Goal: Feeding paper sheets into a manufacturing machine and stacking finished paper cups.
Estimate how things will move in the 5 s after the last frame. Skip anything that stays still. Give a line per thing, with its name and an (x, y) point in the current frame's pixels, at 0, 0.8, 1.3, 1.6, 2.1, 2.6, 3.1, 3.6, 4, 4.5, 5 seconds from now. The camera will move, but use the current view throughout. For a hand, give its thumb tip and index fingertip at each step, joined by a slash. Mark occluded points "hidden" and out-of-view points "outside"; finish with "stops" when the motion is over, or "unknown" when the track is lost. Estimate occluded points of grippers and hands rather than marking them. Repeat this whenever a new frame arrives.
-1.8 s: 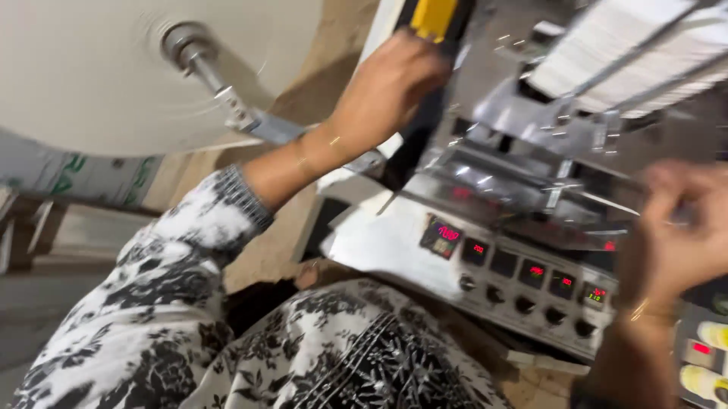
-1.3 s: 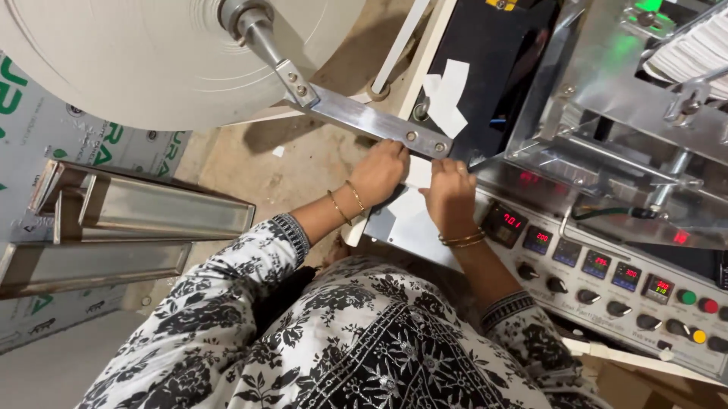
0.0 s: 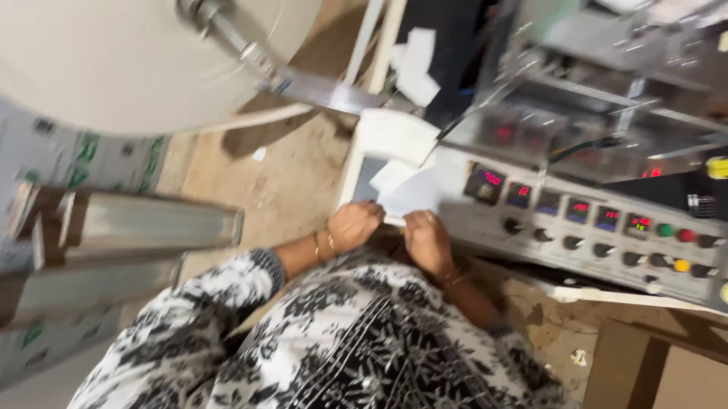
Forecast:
stack of curved white paper blanks: (394, 220) hidden hidden hidden (446, 204) stops
small bunch of white paper blanks: hidden (402, 127) (400, 138) (400, 139) (393, 164) (375, 214) (451, 203) hidden hidden hidden hidden
small bunch of white paper blanks: hidden hidden hidden hidden hidden hidden hidden (400, 137) (379, 208) (387, 216) (449, 203)
left hand: (380, 221)/(382, 213) (385, 121)/(384, 115) (383, 146)/(380, 132) (381, 138)/(386, 120) (372, 178)/(374, 151) (367, 217)/(368, 203) (432, 191)/(436, 185) (381, 132)/(382, 128) (363, 212)/(369, 191) (379, 216)/(378, 210) (428, 195)/(437, 179)
right hand: (409, 226)/(410, 212) (398, 155)/(413, 115) (400, 163)/(409, 122) (401, 160)/(409, 124) (394, 185)/(403, 153) (387, 221)/(387, 213) (458, 218)/(467, 194) (402, 155)/(410, 124) (385, 222)/(389, 194) (397, 226)/(400, 214) (447, 216)/(468, 193)

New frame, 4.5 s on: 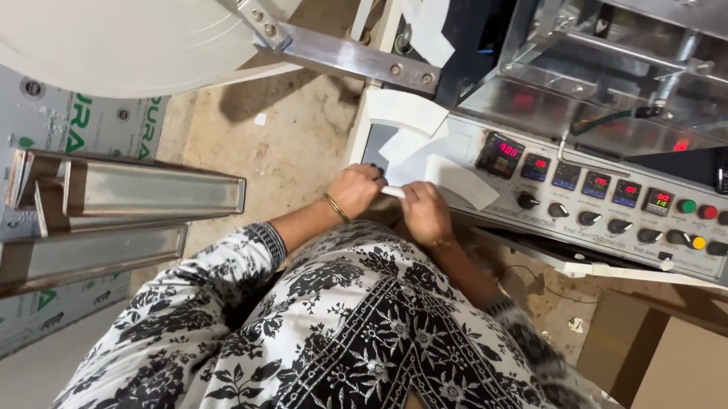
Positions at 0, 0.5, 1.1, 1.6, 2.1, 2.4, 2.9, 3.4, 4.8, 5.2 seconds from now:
stack of curved white paper blanks: (461, 182) (461, 182) (461, 182) (461, 182) (461, 182) (472, 189) (466, 188) (424, 160) (429, 178) (425, 173)
small bunch of white paper blanks: (392, 191) (459, 177) hidden hidden hidden hidden hidden hidden hidden hidden
small bunch of white paper blanks: hidden hidden (411, 101) (384, 178) (423, 178) hidden hidden hidden hidden hidden
left hand: (385, 191)/(384, 184) (437, 169)/(447, 151) (388, 98)/(388, 91) (363, 185)/(370, 165) (399, 175)/(402, 169) (443, 175)/(449, 166) (434, 169)/(443, 158) (396, 159)/(394, 140) (415, 184)/(417, 158) (408, 182)/(403, 131)
right hand: (403, 201)/(407, 188) (456, 190)/(479, 167) (416, 125)/(425, 88) (394, 195)/(396, 164) (428, 197)/(441, 176) (458, 198)/(478, 174) (451, 203)/(473, 179) (427, 188)/(448, 159) (430, 189)/(449, 169) (444, 184)/(452, 170)

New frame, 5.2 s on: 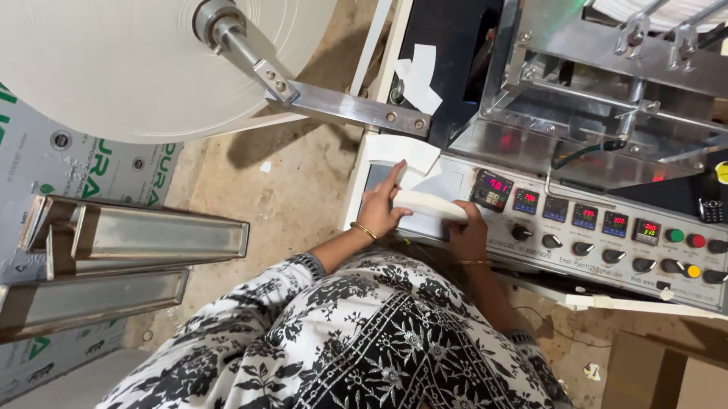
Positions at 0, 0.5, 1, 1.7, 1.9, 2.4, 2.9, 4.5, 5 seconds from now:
stack of curved white paper blanks: (429, 204) (438, 184) (405, 122) (484, 149) (457, 198) (449, 202) (444, 192) outside hidden
left hand: (412, 217)/(406, 170) (429, 194)/(426, 171) (399, 139)/(393, 119) (406, 240)/(426, 203) (411, 192)/(426, 177) (423, 200)/(439, 186) (436, 197)/(433, 167) outside outside
right hand: (446, 219)/(453, 206) (451, 198)/(461, 169) (421, 180)/(470, 132) (476, 163)/(492, 155) (465, 206)/(475, 196) (467, 216)/(468, 198) (457, 216)/(470, 199) outside unknown

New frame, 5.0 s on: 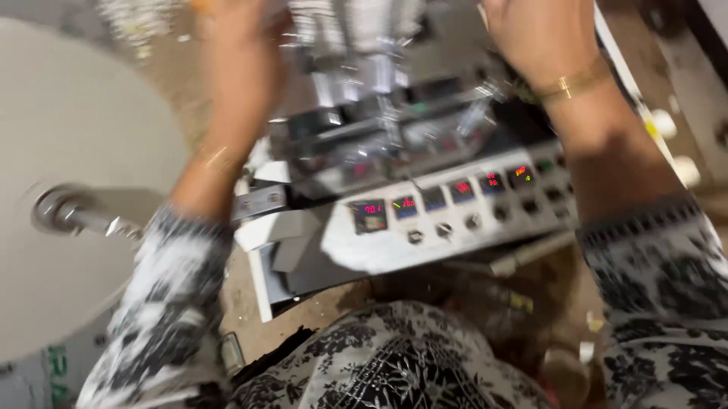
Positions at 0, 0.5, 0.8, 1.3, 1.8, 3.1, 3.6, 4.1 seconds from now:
left hand: (290, 20)/(290, 6) (597, 217)/(615, 210) (687, 252)/(690, 245) outside outside outside unknown

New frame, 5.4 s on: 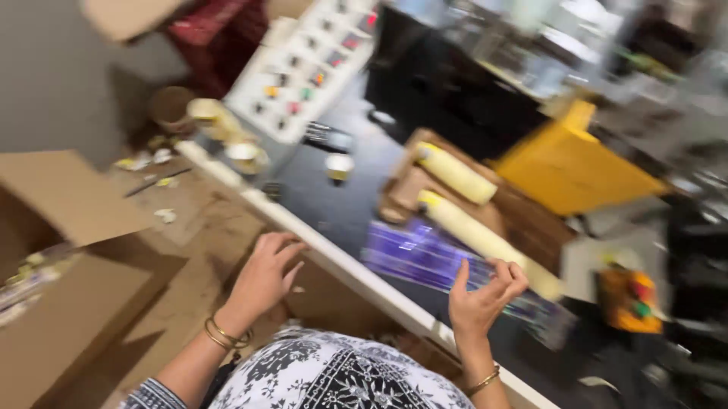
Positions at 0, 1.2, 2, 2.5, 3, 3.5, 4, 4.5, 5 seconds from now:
left hand: (299, 266)/(304, 245) (61, 162)/(68, 162) outside outside outside outside outside outside outside
right hand: (464, 262)/(495, 257) (115, 57)/(121, 54) outside outside outside outside outside outside outside

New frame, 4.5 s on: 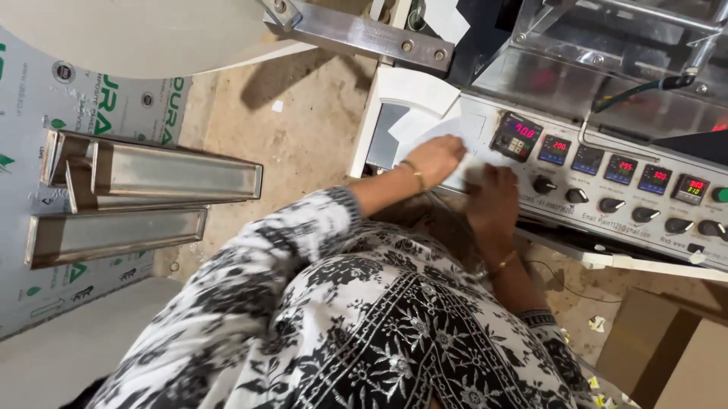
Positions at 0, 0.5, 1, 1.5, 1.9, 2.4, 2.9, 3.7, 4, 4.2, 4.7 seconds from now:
small bunch of white paper blanks: (469, 173) (457, 164) (441, 152) stops
small bunch of white paper blanks: hidden (425, 93) (426, 88) (396, 171) (478, 169) hidden hidden hidden hidden hidden hidden
small bunch of white paper blanks: hidden hidden hidden hidden hidden hidden (424, 87) (390, 165) (412, 172) (487, 173) hidden
left hand: (450, 163)/(453, 158) (400, 82)/(402, 74) (400, 97)/(402, 78) (382, 176)/(385, 155) (454, 162)/(463, 156) (405, 79)/(406, 75) (401, 78)/(400, 73) (379, 169)/(376, 151) (402, 171)/(402, 164) (457, 164)/(464, 153) (400, 81)/(400, 81)
right hand: (471, 188)/(479, 170) (426, 117)/(443, 80) (427, 117)/(441, 79) (405, 183)/(410, 160) (476, 190)/(488, 164) (448, 123)/(465, 97) (427, 110)/(437, 76) (398, 180)/(405, 153) (432, 190)/(431, 168) (485, 190)/(498, 166) (439, 125)/(455, 97)

